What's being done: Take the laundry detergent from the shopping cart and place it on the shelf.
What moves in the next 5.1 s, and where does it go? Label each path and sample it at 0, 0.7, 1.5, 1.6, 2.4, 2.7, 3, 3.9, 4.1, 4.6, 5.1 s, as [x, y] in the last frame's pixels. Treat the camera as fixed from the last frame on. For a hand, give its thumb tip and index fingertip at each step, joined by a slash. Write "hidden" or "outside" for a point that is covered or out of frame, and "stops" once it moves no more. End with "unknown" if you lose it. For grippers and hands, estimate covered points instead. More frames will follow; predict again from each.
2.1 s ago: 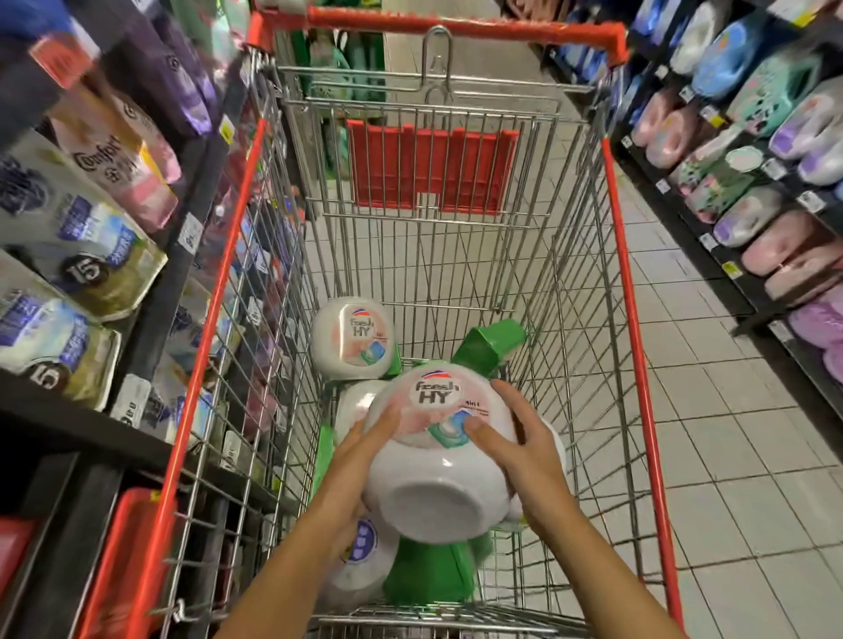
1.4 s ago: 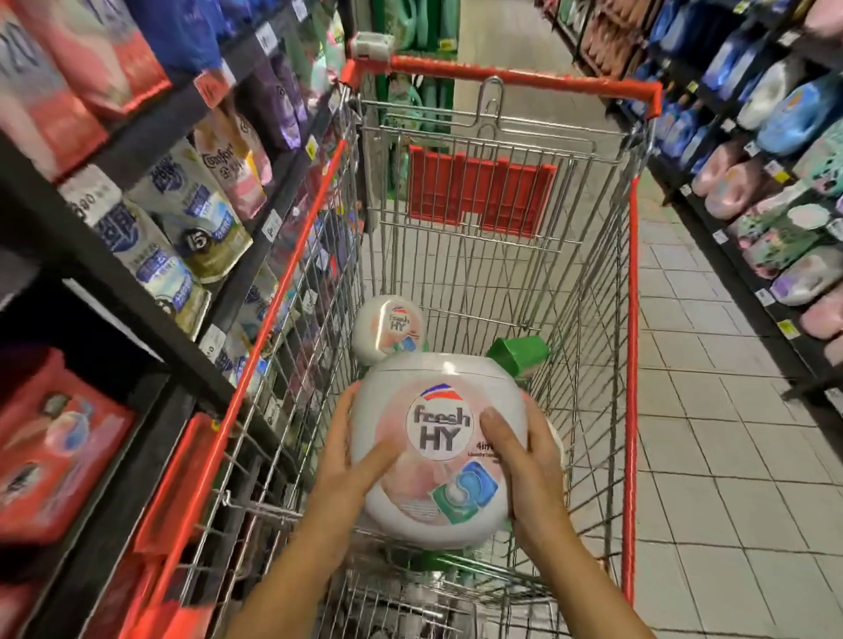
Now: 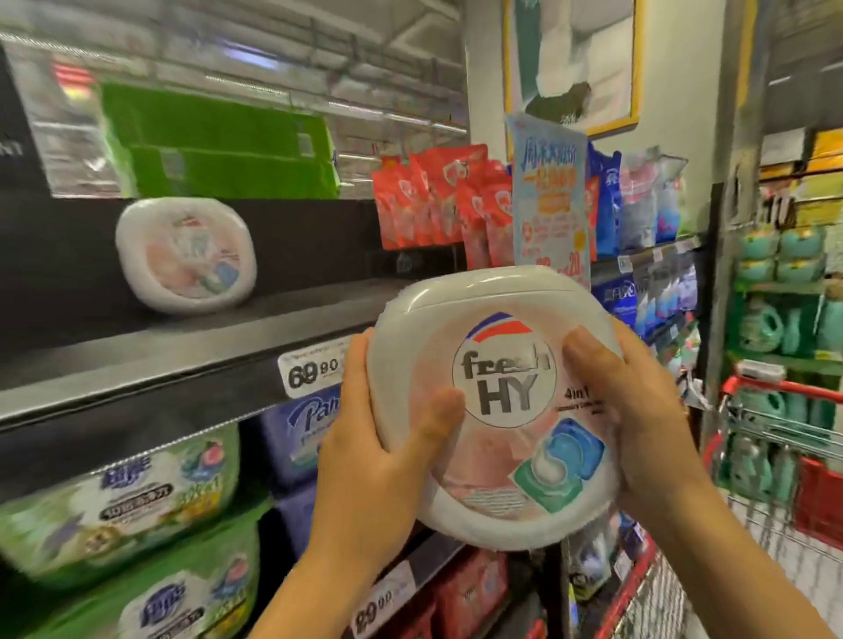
white and pink Fresh HY detergent tub: [498, 406] [347, 196] [317, 244] [312, 244] [303, 244] [302, 242] [301, 238] [309, 249] [309, 249] hidden hidden
left hand: [461, 400]/[413, 321] [344, 209]/[262, 149] [316, 257]/[253, 232] [309, 262]/[259, 246] [283, 268]/[266, 252] [290, 272]/[274, 256] [285, 262]/[281, 256] [466, 386]/[477, 385] [541, 489]/[562, 478] [703, 571]/[720, 563] outside
right hand: [573, 347]/[547, 317] [384, 167]/[358, 168] [331, 235]/[341, 214] [327, 236]/[344, 217] [332, 273]/[344, 231] [334, 277]/[340, 242] [346, 259]/[337, 239] [574, 391]/[560, 389] [683, 476]/[670, 470] outside outside

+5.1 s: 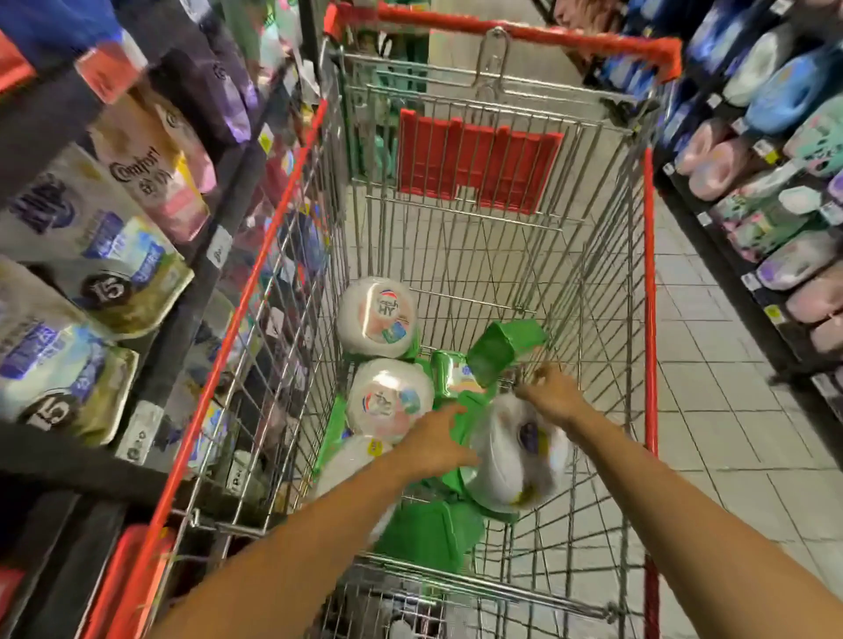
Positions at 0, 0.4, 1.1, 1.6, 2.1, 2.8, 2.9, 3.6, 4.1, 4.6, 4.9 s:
white and pink Fresh HY detergent tub: [514, 452] [519, 454] [465, 411] [458, 417] [459, 380] [432, 368] [416, 370] [385, 425] [256, 376] hidden hidden
left hand: [481, 464]/[469, 412] [535, 518]/[485, 417] [444, 405]/[431, 380] [454, 432]/[424, 374] [410, 401]/[405, 360] [455, 403]/[404, 334] [416, 390]/[390, 333] [216, 476]/[315, 401] [33, 409]/[137, 323] unknown
right hand: [508, 396]/[530, 383] [492, 422]/[540, 404] [493, 380]/[500, 379] [483, 396]/[496, 389] [516, 373]/[484, 370] [414, 432]/[486, 334] [413, 455]/[460, 349] [459, 411]/[438, 370] [336, 391]/[340, 318] unknown

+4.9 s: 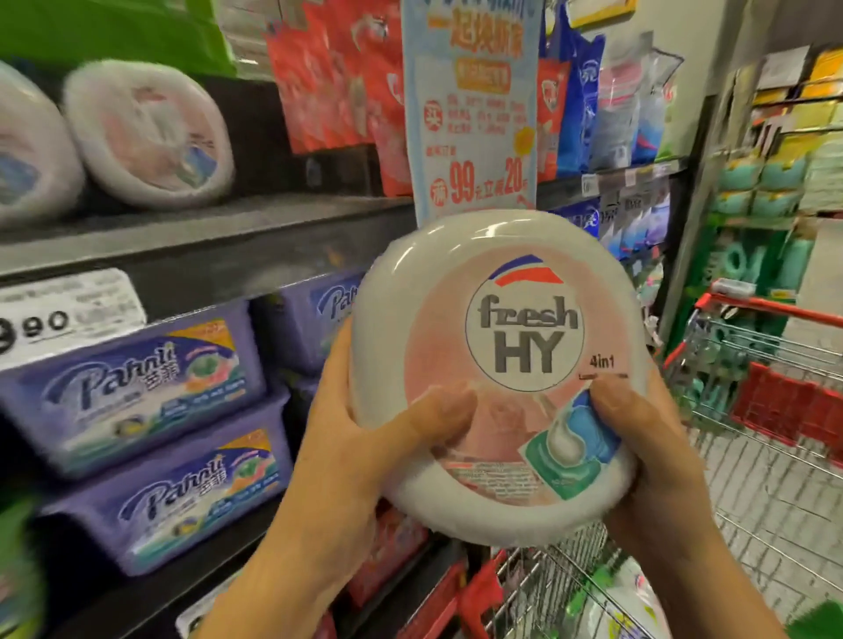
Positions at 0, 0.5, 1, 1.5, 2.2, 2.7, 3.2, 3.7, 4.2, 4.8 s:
white and pink Fresh HY detergent tub: [499, 375] hidden outside outside outside outside stops
left hand: [487, 439]/[430, 316] outside outside outside outside outside outside [490, 530]/[500, 507] [649, 507]/[666, 496] [649, 522]/[637, 526]
right hand: [589, 397]/[570, 321] [274, 184]/[297, 143] outside [47, 153]/[53, 101] [21, 158]/[64, 123] [70, 135]/[87, 117] [305, 216]/[292, 198] [669, 549]/[660, 535] [800, 574]/[796, 560] [700, 570]/[723, 567]

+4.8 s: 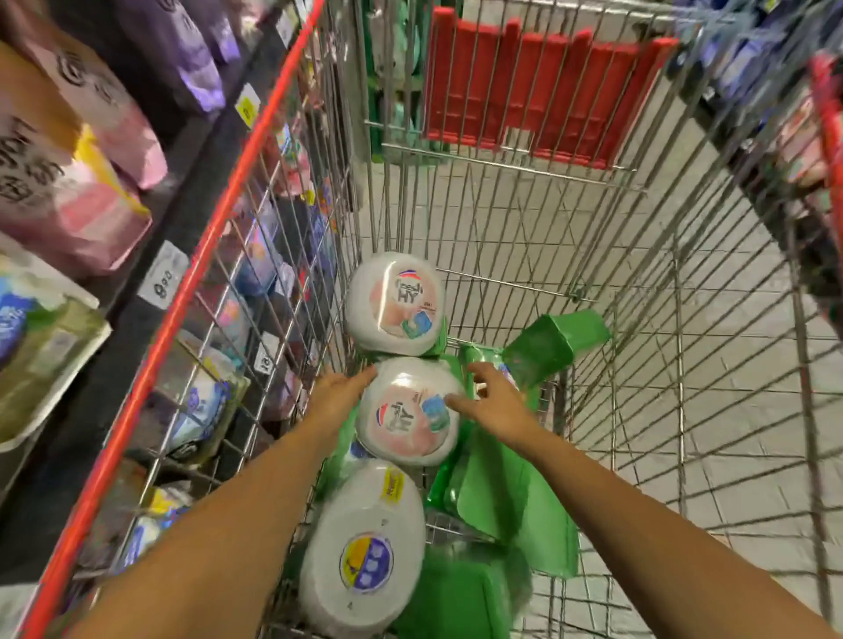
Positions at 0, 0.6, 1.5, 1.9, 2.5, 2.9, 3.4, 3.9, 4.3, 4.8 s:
white and pink Fresh HY detergent tub: [408, 411] [410, 412] [483, 309] hidden hidden hidden hidden hidden hidden hidden
left hand: [375, 366]/[365, 372] [400, 409]/[392, 413] [432, 343]/[365, 246] unknown
right hand: [444, 399]/[465, 368] [412, 412]/[428, 376] [544, 313]/[509, 300] unknown

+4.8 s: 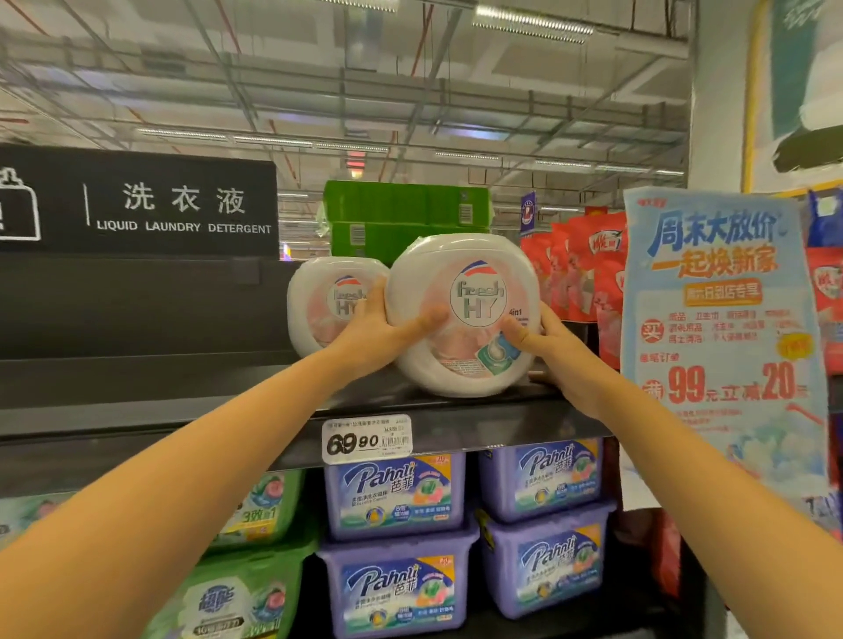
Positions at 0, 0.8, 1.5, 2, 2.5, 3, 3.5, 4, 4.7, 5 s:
left hand: [451, 308]/[407, 285] [442, 329]/[407, 288] [415, 309]/[415, 293] [468, 340]/[481, 338] outside unknown
right hand: [500, 325]/[500, 305] [481, 319]/[508, 292] [474, 315]/[500, 302] [553, 362]/[542, 360] outside unknown

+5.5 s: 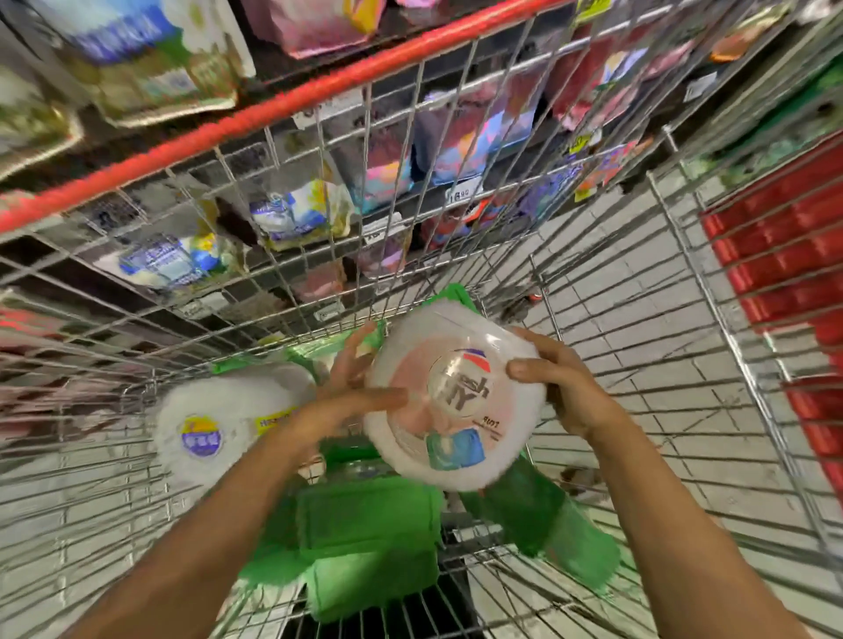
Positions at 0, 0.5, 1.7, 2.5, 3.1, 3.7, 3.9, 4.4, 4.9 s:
white and pink Fresh HY detergent tub: [453, 395] [275, 443] hidden hidden hidden hidden hidden hidden hidden
left hand: [411, 407]/[389, 345] [180, 513]/[179, 362] unknown
right hand: [506, 374]/[485, 344] [346, 320]/[365, 257] unknown

